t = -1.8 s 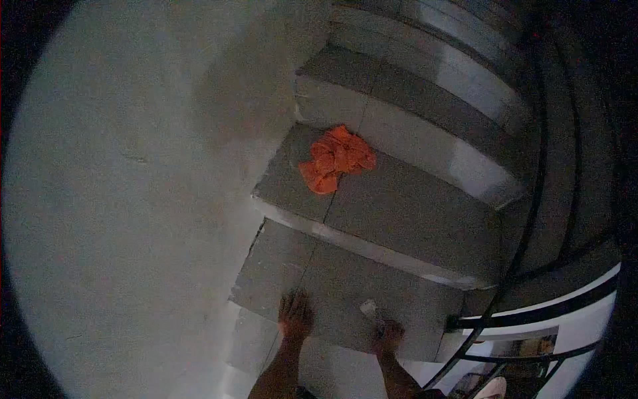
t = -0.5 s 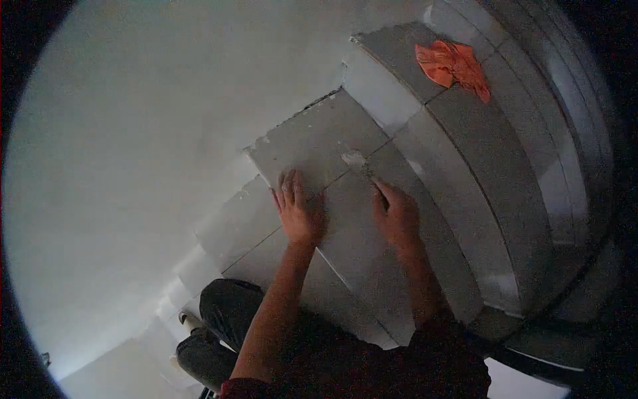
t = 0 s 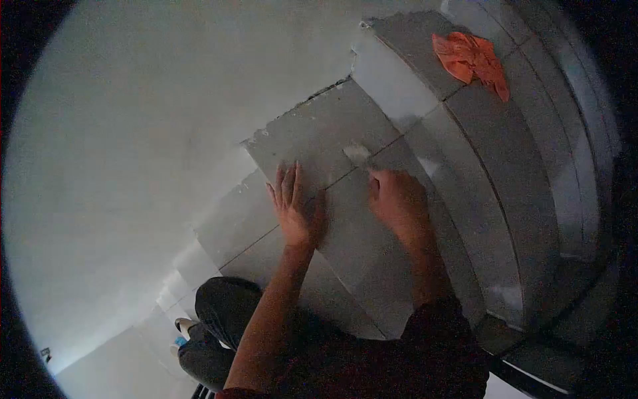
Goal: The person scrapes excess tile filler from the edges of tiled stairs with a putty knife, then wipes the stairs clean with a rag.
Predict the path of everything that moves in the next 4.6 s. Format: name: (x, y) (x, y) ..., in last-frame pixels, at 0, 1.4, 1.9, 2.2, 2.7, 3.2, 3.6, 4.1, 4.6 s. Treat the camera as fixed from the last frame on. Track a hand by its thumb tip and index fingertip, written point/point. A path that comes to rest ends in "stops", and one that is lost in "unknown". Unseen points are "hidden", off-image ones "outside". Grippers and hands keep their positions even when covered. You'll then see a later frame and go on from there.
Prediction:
black-handled putty knife: (367, 167) (388, 152) (370, 147) (354, 148) (347, 145) (328, 138) (326, 135) (353, 180) (362, 180)
left hand: (321, 193)/(300, 163) (326, 195)/(313, 171) (323, 198)/(308, 176) (323, 197)/(309, 178) (320, 198)/(308, 176) (320, 197)/(311, 179) (318, 198)/(306, 177) (300, 202)/(275, 181) (294, 203)/(273, 179)
right hand: (371, 183)/(373, 172) (400, 160)/(398, 148) (376, 162)/(379, 142) (355, 154)/(361, 144) (349, 151)/(354, 143) (331, 153)/(337, 140) (334, 153)/(336, 134) (367, 196)/(366, 175) (368, 187)/(370, 168)

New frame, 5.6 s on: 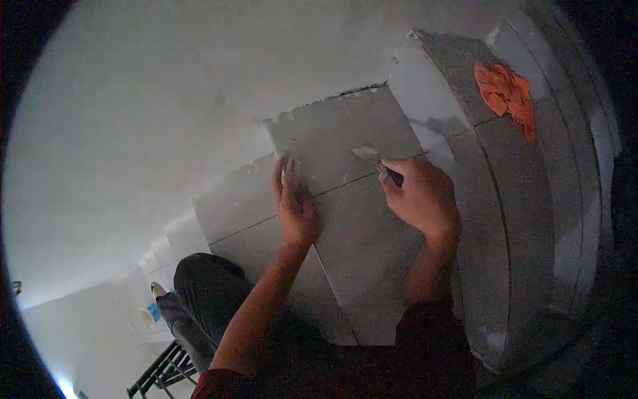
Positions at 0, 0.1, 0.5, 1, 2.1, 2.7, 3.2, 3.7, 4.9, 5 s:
black-handled putty knife: (381, 166) (377, 158) (337, 187) (331, 177) (331, 184) (326, 184) (310, 173) (307, 148) (374, 124) (355, 161)
left hand: (299, 186)/(294, 158) (299, 186)/(293, 159) (292, 180)/(275, 160) (301, 198)/(283, 187) (308, 202)/(286, 190) (307, 201)/(286, 190) (310, 203)/(288, 192) (306, 205)/(283, 192) (280, 208)/(285, 180) (299, 197)/(268, 175)
right hand: (385, 176)/(391, 160) (384, 174)/(391, 158) (342, 204)/(345, 185) (338, 195)/(344, 177) (342, 203)/(340, 185) (335, 195)/(337, 180) (322, 191)/(325, 175) (310, 166)/(322, 147) (406, 136)/(404, 118) (372, 150)/(383, 139)

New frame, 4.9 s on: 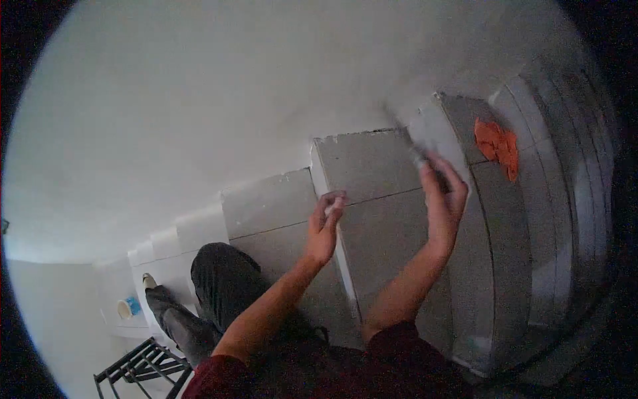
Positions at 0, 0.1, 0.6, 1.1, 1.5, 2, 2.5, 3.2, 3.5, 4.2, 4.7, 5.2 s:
black-handled putty knife: (418, 157) (398, 179) (369, 169) (355, 154) (357, 154) (355, 150) (355, 152) (357, 155) (355, 151) (345, 158) (340, 154) (341, 154)
left hand: (344, 203)/(339, 188) (347, 202)/(322, 183) stops
right hand: (436, 165)/(433, 156) (411, 173)/(416, 168) (367, 166)/(379, 168) (356, 165)/(362, 154) (358, 164)/(364, 154) (356, 162)/(363, 152) (358, 161)/(363, 149) (357, 164)/(365, 152) (356, 165)/(364, 152) (345, 167)/(351, 156) stops

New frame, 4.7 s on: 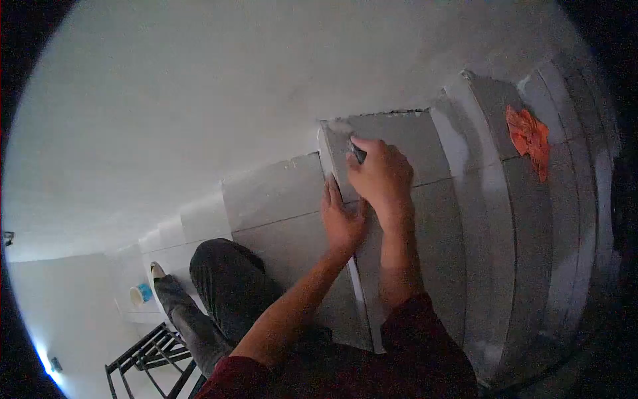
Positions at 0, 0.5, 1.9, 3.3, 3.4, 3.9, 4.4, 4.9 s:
black-handled putty knife: (350, 141) (352, 140) (355, 160) (272, 212) (267, 212) (247, 195) (250, 175) (262, 174)
left hand: (364, 198)/(330, 177) (363, 198)/(330, 177) (362, 195)/(328, 175) (287, 206)/(278, 212) (269, 206)/(267, 210) (243, 187)/(244, 198) (235, 167)/(238, 178) (248, 169)/(250, 182)
right hand: (351, 159)/(358, 144) (352, 158)/(358, 141) (358, 172)/(368, 156) (368, 191)/(324, 175) (366, 180)/(326, 166) (354, 162)/(331, 154) (346, 162)/(330, 153) (344, 165)/(331, 155)

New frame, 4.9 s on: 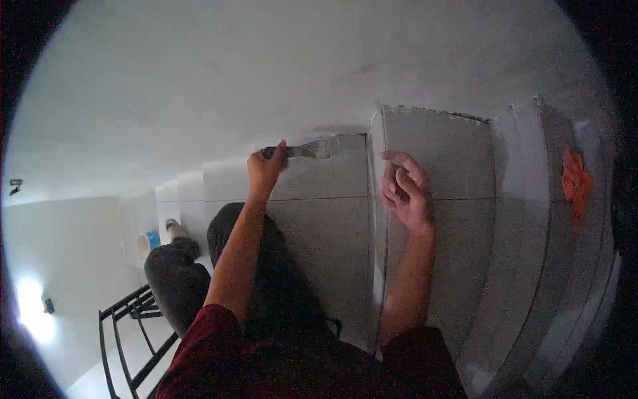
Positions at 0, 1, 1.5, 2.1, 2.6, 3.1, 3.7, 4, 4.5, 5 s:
black-handled putty knife: (297, 152) (323, 160) (318, 162) (325, 167) (334, 161) (339, 156) (339, 154) (339, 157) (341, 150) (338, 151)
left hand: (283, 143)/(282, 157) (258, 176)/(242, 178) (269, 174)/(254, 173) (266, 176)/(250, 176) stops
right hand: (400, 172)/(385, 155) (306, 173)/(315, 162) (302, 184)/(309, 163) (315, 188)/(326, 171) (339, 181)/(345, 163) (338, 177)/(347, 159) (342, 178)/(347, 156) (343, 183)/(349, 159) (341, 172)/(348, 152) (339, 175)/(347, 161)

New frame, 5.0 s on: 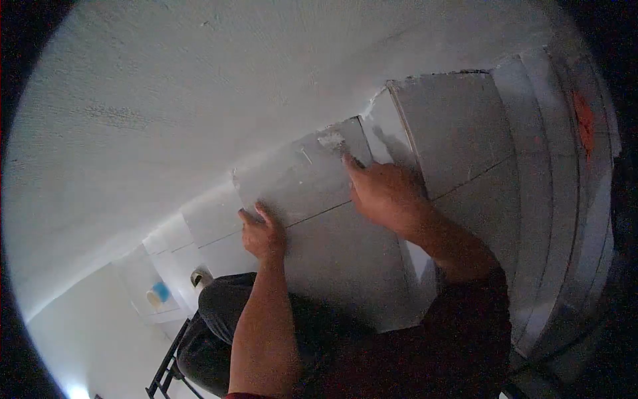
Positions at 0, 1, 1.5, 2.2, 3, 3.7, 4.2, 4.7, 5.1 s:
black-handled putty knife: (343, 153) (336, 164) (337, 159) (332, 162) (331, 169) (330, 170) (324, 173) (343, 170) (345, 172)
right hand: (356, 185)/(356, 162) (367, 207)/(352, 169) (361, 199)/(351, 163) (362, 203)/(347, 166) (359, 214)/(344, 170) (357, 215)/(342, 176) (354, 217)/(342, 183) (351, 215)/(358, 173) (353, 221)/(358, 181)

